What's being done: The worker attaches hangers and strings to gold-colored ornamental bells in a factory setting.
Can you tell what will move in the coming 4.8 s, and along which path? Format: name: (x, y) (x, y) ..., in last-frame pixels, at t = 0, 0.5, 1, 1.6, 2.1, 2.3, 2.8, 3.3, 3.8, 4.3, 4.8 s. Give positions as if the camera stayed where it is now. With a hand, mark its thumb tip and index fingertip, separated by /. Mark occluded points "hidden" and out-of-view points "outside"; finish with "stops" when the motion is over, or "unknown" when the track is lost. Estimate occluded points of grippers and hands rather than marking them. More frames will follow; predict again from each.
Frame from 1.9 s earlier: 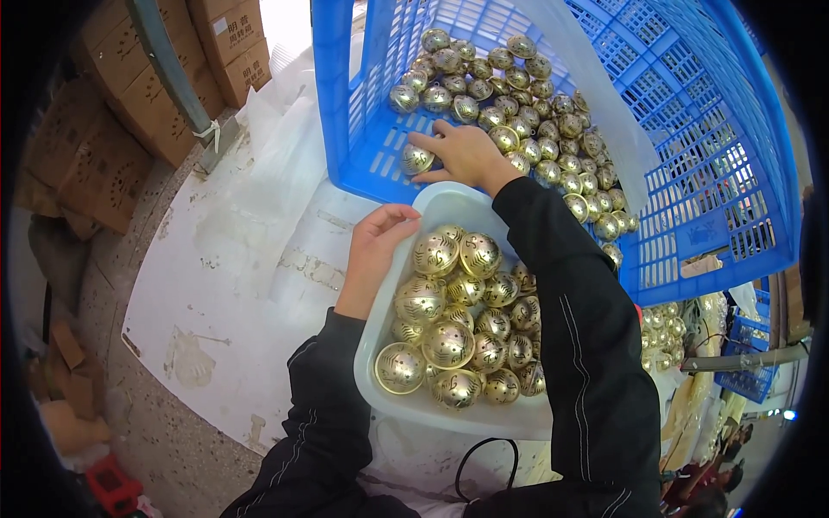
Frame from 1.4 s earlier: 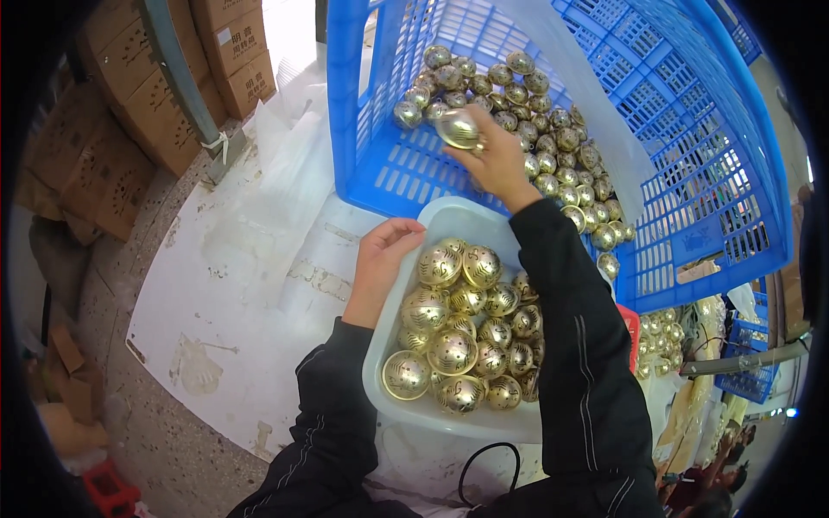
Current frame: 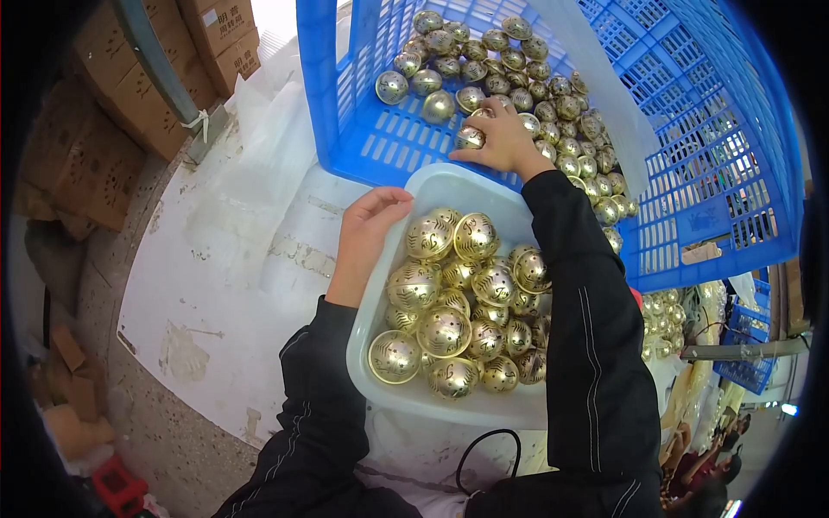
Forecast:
translucent white plastic tub: (466, 300) (468, 301) (468, 302) (481, 300) (480, 303) (483, 304) (470, 299) (479, 300) (492, 302) (485, 302) (485, 303)
handful of gold bells: (475, 132) (480, 132) (486, 130) (564, 181) (488, 315) stops
handful of gold bells: hidden hidden hidden hidden (506, 139) (506, 139) (493, 119) (559, 244) hidden hidden hidden
handful of gold bells: hidden hidden hidden hidden hidden hidden hidden hidden (575, 174) (561, 160) (566, 165)
right hand: (457, 158)/(470, 126) (462, 159)/(472, 129) (470, 156)/(483, 128) (547, 237)/(560, 191) (534, 389)/(536, 322) (541, 220)/(550, 170) (474, 148)/(482, 114) (554, 294)/(545, 241) (580, 253)/(591, 205) (548, 183)/(553, 146) (546, 181)/(552, 155)

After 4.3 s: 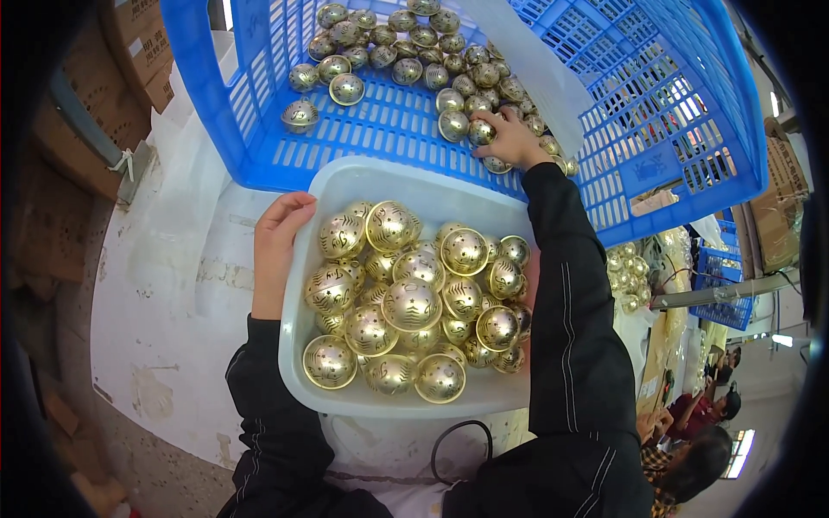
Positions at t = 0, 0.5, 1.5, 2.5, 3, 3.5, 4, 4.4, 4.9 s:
translucent white plastic tub: (417, 290) (418, 290) (419, 288) (404, 298) (397, 285) (389, 279) stops
handful of gold bells: (486, 131) (492, 135) (518, 117) hidden hidden hidden hidden hidden hidden
handful of gold bells: hidden hidden hidden (498, 156) (497, 150) (496, 151) (494, 160) (506, 159) (531, 139)
left hand: (307, 207)/(312, 198) (307, 207)/(312, 199) (312, 203)/(318, 196) (275, 219)/(279, 206) (273, 206)/(279, 189) (261, 197)/(274, 184) (262, 192)/(272, 179) (262, 191)/(270, 178) (271, 192)/(279, 177)
right hand: (475, 156)/(477, 118) (473, 154)/(477, 128) (513, 141)/(507, 96) (485, 170)/(506, 144) (481, 166)/(498, 142) (482, 170)/(499, 143) (481, 187)/(494, 153) (495, 182)/(509, 148) (503, 160)/(529, 126)

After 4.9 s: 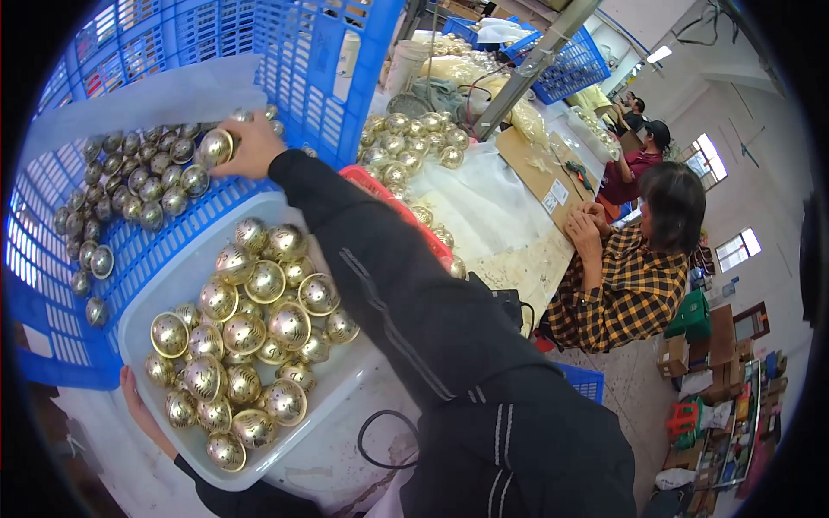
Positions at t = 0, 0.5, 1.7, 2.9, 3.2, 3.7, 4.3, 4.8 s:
handful of gold bells: (223, 142) (315, 278) hidden hidden hidden hidden hidden hidden
handful of gold bells: hidden hidden (253, 132) (253, 158) (267, 161) (193, 268) (170, 303) (170, 303)
left hand: (130, 374)/(127, 357) (130, 371)/(134, 359) (138, 382)/(138, 375) (140, 372)/(140, 361) stops
right hand: (217, 183)/(215, 136) (342, 319)/(299, 284) (243, 136)/(246, 111) (257, 180)/(245, 158) (266, 185)/(262, 157) (217, 294)/(182, 269) (205, 199)/(192, 169) (213, 196)/(199, 170)

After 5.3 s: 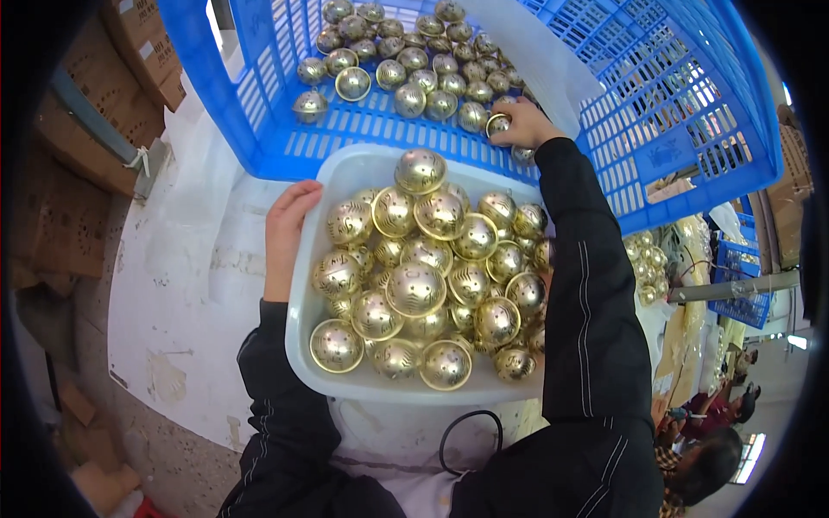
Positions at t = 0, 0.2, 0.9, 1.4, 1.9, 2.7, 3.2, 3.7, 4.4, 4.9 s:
translucent white plastic tub: (425, 278) (435, 278) (441, 286) (433, 279) (433, 278) (425, 279) stops
handful of gold bells: (501, 123) (523, 118) (512, 263) (512, 263) (512, 263) (512, 263) hidden hidden hidden hidden
handful of gold bells: hidden hidden hidden (517, 150) (480, 105) (413, 174) (414, 196) (414, 196) hidden hidden
handful of gold bells: hidden hidden hidden hidden hidden hidden (377, 119) (418, 118) (339, 285) (343, 295)
right hand: (497, 142)/(496, 114) (513, 148)/(513, 114) (535, 276)/(508, 201) (510, 163)/(507, 144) (474, 130)/(463, 92) (441, 227)/(391, 180) (399, 190)/(361, 139) (406, 141)/(411, 113) (373, 344)/(332, 292) (330, 107)/(324, 68)

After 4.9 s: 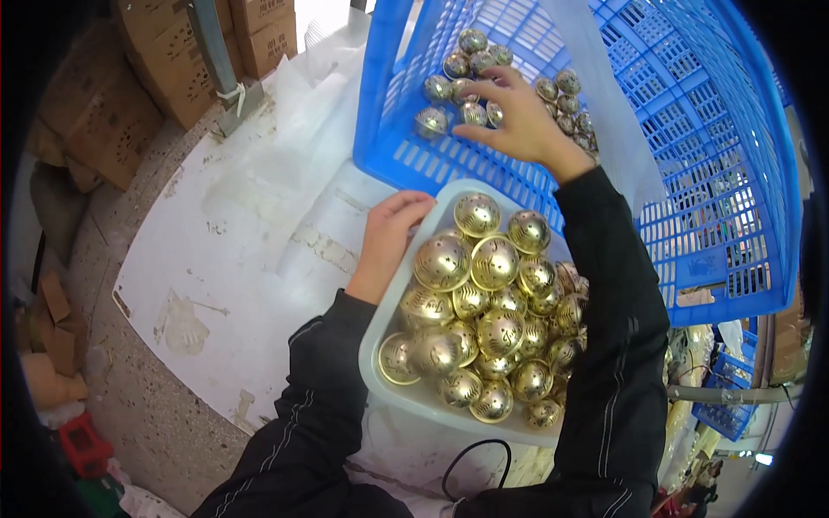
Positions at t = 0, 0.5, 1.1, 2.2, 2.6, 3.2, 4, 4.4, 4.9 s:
handful of gold bells: (431, 123) (464, 123) (534, 370) (519, 348) hidden hidden hidden hidden hidden
handful of gold bells: hidden hidden hidden (501, 155) (634, 250) (598, 363) hidden hidden hidden
handful of gold bells: hidden hidden hidden hidden hidden hidden (592, 167) (566, 146) (570, 149)
left hand: (425, 202)/(432, 202) (420, 200)/(426, 196) (413, 196)/(422, 194) (407, 194)/(417, 192) (399, 188)/(410, 187) (402, 188)/(413, 189) (394, 192)/(402, 191) (402, 199)/(410, 196) (408, 200)/(415, 199)
right hand: (456, 134)/(460, 94) (448, 143)/(465, 127) (525, 398)/(532, 359) (495, 168)/(499, 136) (599, 271)/(621, 213) (595, 366)/(615, 345) (611, 239)/(609, 231) (551, 156)/(565, 129) (555, 152)/(574, 133)

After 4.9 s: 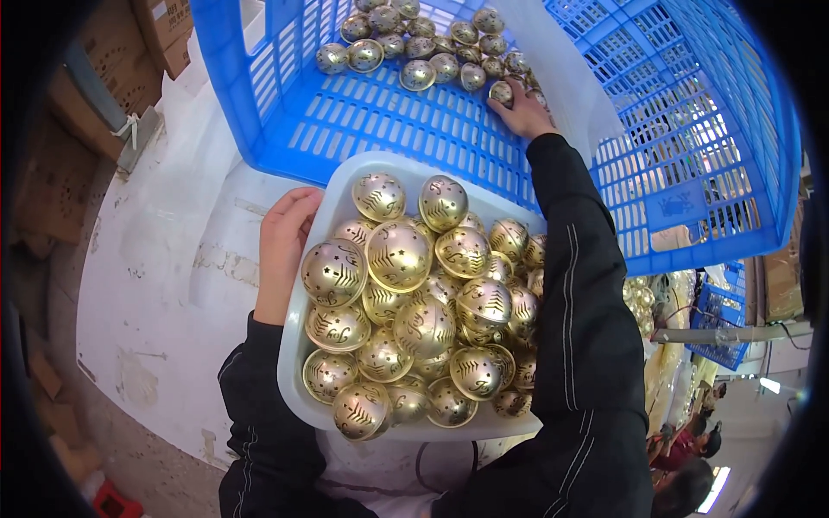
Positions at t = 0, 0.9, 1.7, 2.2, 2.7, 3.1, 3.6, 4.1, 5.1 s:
handful of gold bells: (503, 95) (501, 411) (498, 402) hidden hidden hidden hidden hidden hidden
handful of gold bells: hidden hidden (423, 81) (421, 76) (428, 85) (424, 92) (509, 224) (516, 253) (516, 253)
gold ornamental bell: hidden hidden hidden hidden (478, 142) (478, 142) (478, 142) (497, 144) hidden
left hand: (309, 192)/(318, 190) (309, 187)/(327, 178) (307, 186)/(327, 187) (314, 198)/(325, 197) (316, 195)/(328, 194) (315, 195)/(327, 195) (315, 193)/(328, 192) (310, 193)/(321, 193) (298, 209)/(310, 208)
right hand: (486, 101)/(505, 78) (476, 431)/(523, 381) (555, 221)/(561, 200) (411, 88)/(427, 57) (416, 100)/(438, 80) (415, 107)/(437, 88) (507, 257)/(527, 220) (490, 158)/(487, 134) (568, 92)/(577, 100)

